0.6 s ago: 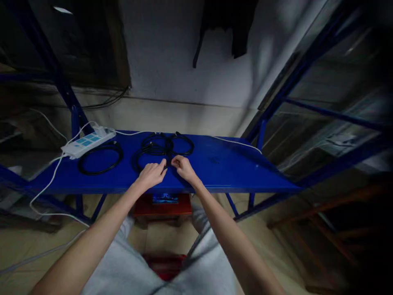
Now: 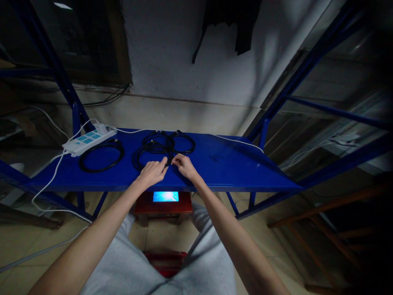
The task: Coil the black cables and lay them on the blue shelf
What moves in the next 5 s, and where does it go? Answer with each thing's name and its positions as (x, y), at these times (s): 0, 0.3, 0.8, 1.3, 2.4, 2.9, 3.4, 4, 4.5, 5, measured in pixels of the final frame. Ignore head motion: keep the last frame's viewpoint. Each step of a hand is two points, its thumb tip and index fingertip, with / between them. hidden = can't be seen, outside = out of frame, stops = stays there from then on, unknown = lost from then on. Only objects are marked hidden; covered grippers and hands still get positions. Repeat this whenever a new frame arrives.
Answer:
coiled black cable: (153, 159) (153, 159) (153, 159) (153, 160) (154, 158) (149, 157) (147, 132) (146, 139) (146, 135) (147, 141)
left hand: (167, 167)/(165, 163) (167, 167)/(165, 164) (168, 168)/(166, 163) (167, 167)/(168, 160) (168, 166)/(165, 166) (165, 161)/(158, 162) (159, 136)/(151, 141) (159, 145)/(151, 148) (156, 138)/(149, 141) (152, 147)/(150, 148)
right hand: (176, 161)/(173, 164) (170, 161)/(174, 160) (172, 160)/(169, 156) (172, 162)/(168, 158) (228, 153)/(223, 148) (238, 156)/(238, 153) stops

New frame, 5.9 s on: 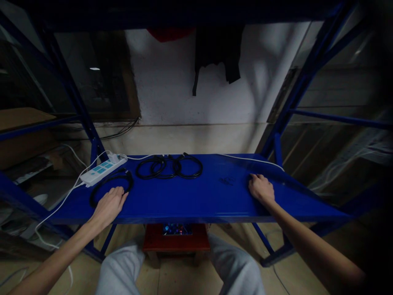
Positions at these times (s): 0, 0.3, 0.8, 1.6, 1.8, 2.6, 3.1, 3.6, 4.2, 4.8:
coiled black cable: (112, 189) (115, 191) (148, 172) (162, 182) (160, 178) (165, 174) (164, 175) (164, 174) stops
left hand: (127, 193)/(124, 196) (132, 192)/(129, 195) (165, 178)/(162, 180) (166, 199)/(163, 197) (165, 189)/(161, 191) (175, 187)/(172, 188) (171, 188)/(169, 189) (174, 186)/(171, 187) stops
right hand: (251, 179)/(251, 174) (252, 179)/(252, 174) (253, 179)/(252, 175) (252, 178)/(252, 174) (253, 178)/(252, 175) (245, 176)/(243, 167) (169, 183)/(172, 180) (175, 178)/(173, 182) (176, 177)/(177, 185) (178, 177)/(177, 185)

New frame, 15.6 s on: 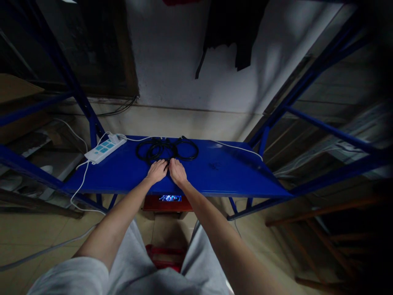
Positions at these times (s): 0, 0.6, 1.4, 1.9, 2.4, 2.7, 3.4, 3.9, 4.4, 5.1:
right hand: (171, 164)/(170, 164) (172, 167)/(172, 166) (171, 167)/(172, 166) (172, 166)/(172, 165) (171, 165)/(171, 165) (171, 165)/(170, 166) (172, 165)/(170, 166) (174, 163)/(172, 164) (191, 158)/(189, 160) (241, 170)/(245, 163)

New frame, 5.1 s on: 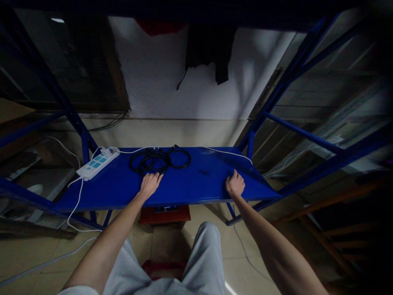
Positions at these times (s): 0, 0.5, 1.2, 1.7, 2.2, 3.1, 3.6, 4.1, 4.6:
coiled black cable: (154, 166) (157, 166) (160, 173) stops
left hand: (162, 175)/(158, 179) (165, 175)/(161, 180) (169, 185)/(167, 179) (117, 177)/(112, 168) (118, 178)/(115, 171) (116, 179)/(115, 172) unknown
right hand: (230, 175)/(234, 169) (228, 176)/(230, 172) (228, 176)/(230, 173) (220, 175)/(222, 167) (219, 175)/(221, 169) stops

